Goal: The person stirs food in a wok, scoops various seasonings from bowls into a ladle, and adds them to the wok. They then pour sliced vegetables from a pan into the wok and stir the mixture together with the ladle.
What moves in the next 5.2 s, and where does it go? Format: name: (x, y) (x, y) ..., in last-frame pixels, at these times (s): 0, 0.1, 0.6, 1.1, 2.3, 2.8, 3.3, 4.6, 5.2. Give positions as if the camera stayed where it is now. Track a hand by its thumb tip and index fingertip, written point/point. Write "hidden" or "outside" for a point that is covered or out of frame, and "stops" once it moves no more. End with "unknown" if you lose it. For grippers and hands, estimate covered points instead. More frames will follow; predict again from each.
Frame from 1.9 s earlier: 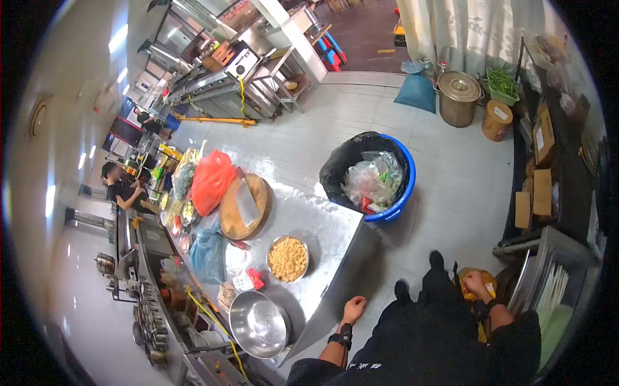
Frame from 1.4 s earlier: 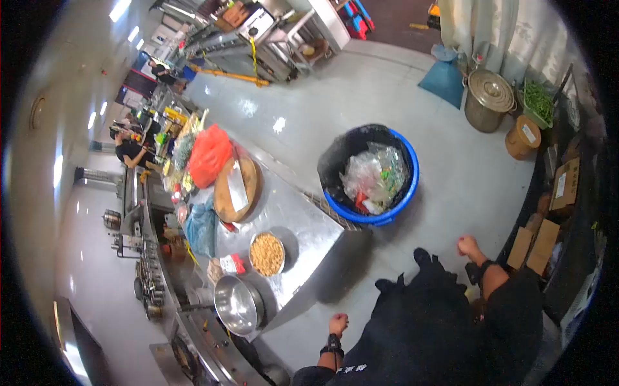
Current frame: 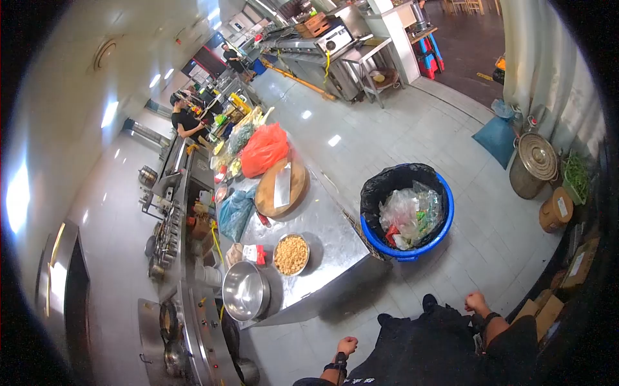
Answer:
perforated steel strainer with black handle: hidden hidden (176, 357) (176, 357) (176, 357) (176, 357) (175, 354) (143, 346) (144, 344)
left hand: (356, 340)/(357, 341) (357, 345)/(357, 345) (343, 357)/(344, 356) (323, 381)/(326, 381) outside outside outside outside outside
right hand: (467, 299)/(466, 302) (466, 299)/(464, 302) (447, 296)/(446, 299) (381, 317)/(384, 316) (195, 382)/(199, 382) (193, 371)/(192, 369) (193, 353)/(191, 349) (149, 344)/(151, 344) (152, 343)/(153, 343)

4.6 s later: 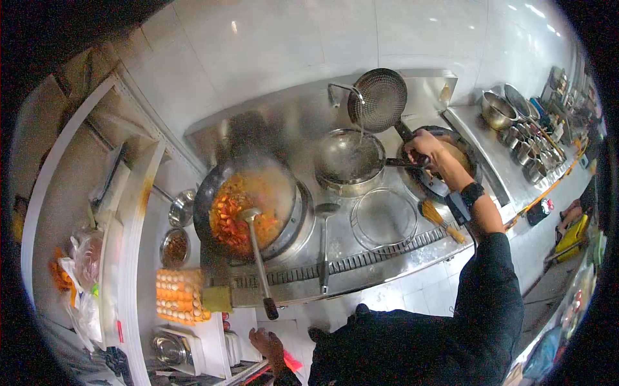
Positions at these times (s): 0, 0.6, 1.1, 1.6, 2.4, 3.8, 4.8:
perforated steel strainer with black handle: (379, 102) (393, 112) (376, 101) (391, 114) (393, 210) (367, 204) (367, 204)
long steel ladle with brown grip: (257, 256) (257, 256) (257, 256) (257, 256) (257, 256) (294, 215) (247, 209)
left hand: (270, 333)/(262, 330) (260, 319)/(253, 313) (269, 337)/(261, 333) (265, 326)/(258, 320) (240, 320)/(236, 313) (237, 285)/(231, 268) (240, 285)/(233, 267)
right hand: (406, 147)/(407, 151) (416, 164)/(418, 167) (396, 139)/(397, 143) (420, 171)/(423, 163) (422, 286)/(427, 278) (304, 245)/(308, 246) (272, 250)/(281, 245)

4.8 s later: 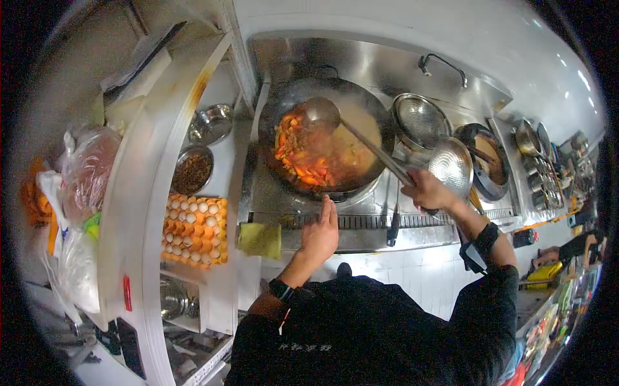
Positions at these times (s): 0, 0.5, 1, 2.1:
long steel ladle with brown grip: (360, 138) (383, 156) (377, 167) (346, 163)
right hand: (404, 190)/(409, 187) (401, 184)/(404, 182) (409, 207)/(411, 205) (399, 194)/(386, 171)

